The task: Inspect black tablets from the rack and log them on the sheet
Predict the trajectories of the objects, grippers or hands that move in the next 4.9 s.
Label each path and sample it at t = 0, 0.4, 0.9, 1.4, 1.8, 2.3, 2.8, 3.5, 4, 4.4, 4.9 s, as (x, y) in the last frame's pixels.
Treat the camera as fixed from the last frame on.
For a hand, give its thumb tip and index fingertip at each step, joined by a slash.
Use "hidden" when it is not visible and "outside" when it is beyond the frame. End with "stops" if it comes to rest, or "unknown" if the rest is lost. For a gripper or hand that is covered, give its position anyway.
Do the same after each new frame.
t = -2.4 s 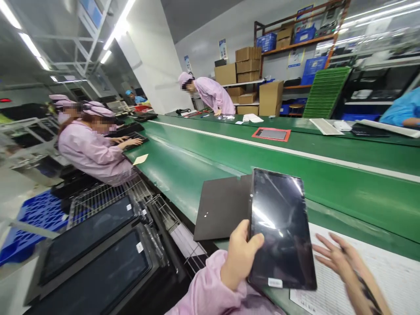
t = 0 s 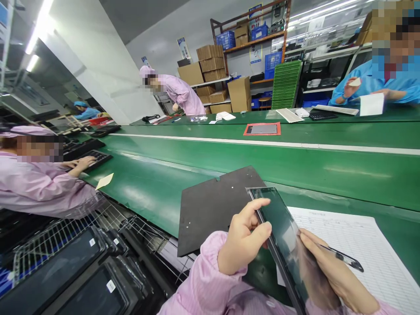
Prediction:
black tablet: (289, 249) (289, 251) (275, 255) (264, 263) (260, 256) (262, 256) (269, 262) (263, 234) (267, 228) (272, 230) (271, 229)
black and clear pen: (343, 257) (339, 255) (319, 252) (306, 267) (289, 256) (286, 257) (302, 265) (288, 250) (287, 260) (291, 269) (292, 267)
left hand: (268, 225)/(270, 203) (263, 214)/(273, 213) (222, 207)/(242, 207) (249, 195)/(251, 206) (245, 199)/(248, 209) (247, 201)/(250, 210) (253, 200)/(254, 211) (237, 190)/(239, 201) (222, 203)/(231, 212) (222, 211)/(232, 218) (223, 212)/(231, 220)
right hand: (299, 234)/(297, 230) (296, 233)/(292, 229) (280, 233)/(276, 228) (255, 229)/(265, 231) (251, 233)/(260, 236) (254, 231)/(260, 234) (258, 235)/(267, 234) (271, 245)/(266, 230) (297, 253)/(265, 234) (307, 267)/(269, 240) (307, 261)/(269, 238)

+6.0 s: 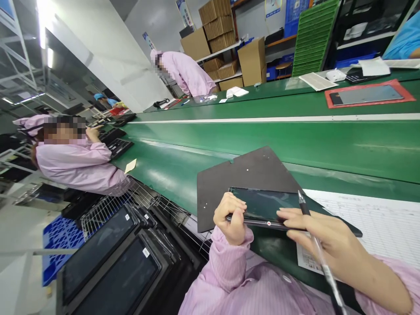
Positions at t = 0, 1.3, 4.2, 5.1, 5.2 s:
black tablet: (285, 210) (278, 207) (274, 258) (336, 233) (336, 234)
black and clear pen: (320, 254) (298, 251) (334, 255) outside outside
left hand: (239, 207)/(246, 216) (241, 207)/(246, 217) (236, 185)/(239, 199) (331, 273)/(316, 217) (333, 281)/(315, 220)
right hand: (292, 227)/(283, 227) (274, 217)/(280, 231) (311, 270)/(297, 240) (389, 249)/(368, 220) (401, 256)/(370, 224)

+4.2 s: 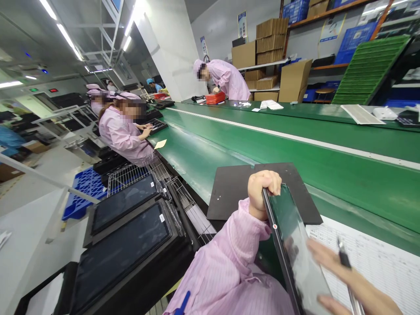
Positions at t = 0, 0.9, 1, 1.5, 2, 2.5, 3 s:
black tablet: (294, 249) (352, 260) (352, 261) (349, 264) (345, 262) (357, 265) (359, 267)
black and clear pen: (348, 273) outside outside outside outside outside outside
left hand: (271, 181)/(268, 194) (341, 288)/(334, 237) (341, 296)/(333, 240) outside/(331, 241) outside/(338, 241) (344, 309)/(329, 238) (346, 313)/(337, 244)
right hand: (320, 280)/(311, 250) (409, 295)/(390, 263) outside/(392, 267) (379, 279)/(366, 256) (368, 273)/(359, 254) (390, 287)/(375, 256) (391, 287)/(381, 261)

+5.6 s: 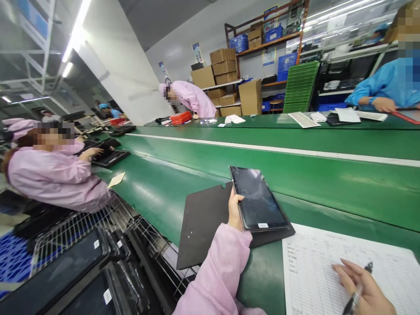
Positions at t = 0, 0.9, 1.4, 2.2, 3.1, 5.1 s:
black tablet: (257, 198) (258, 204) (247, 200) stops
black tablet: (89, 300) (89, 300) (89, 300) hidden hidden outside
black and clear pen: (358, 290) (361, 300) outside (414, 283) (399, 280) hidden
left hand: (244, 199)/(243, 184) (285, 277)/(277, 245) (281, 291)/(276, 256) outside/(295, 296) outside/(295, 294) outside
right hand: (339, 269)/(341, 268) (343, 272)/(344, 267) (356, 284)/(354, 288) (341, 245)/(343, 256) (333, 244)/(345, 262) unknown

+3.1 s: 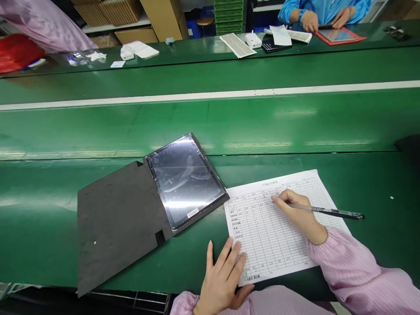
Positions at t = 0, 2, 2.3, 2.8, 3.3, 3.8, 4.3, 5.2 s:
black and clear pen: (320, 210) hidden hidden hidden outside outside (266, 233) (283, 259)

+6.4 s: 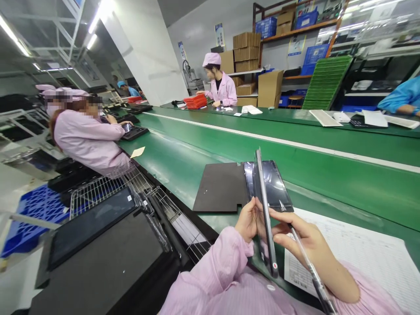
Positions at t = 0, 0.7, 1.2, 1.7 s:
black tablet: (264, 212) (264, 205) (216, 182) hidden
black and clear pen: (308, 262) (312, 269) (372, 262) outside
left hand: (260, 194)/(262, 201) (254, 194)/(259, 198) (205, 170)/(206, 172) unknown
right hand: (270, 231)/(265, 216) (271, 224)/(266, 211) (342, 226)/(334, 225) (377, 235)/(354, 236)

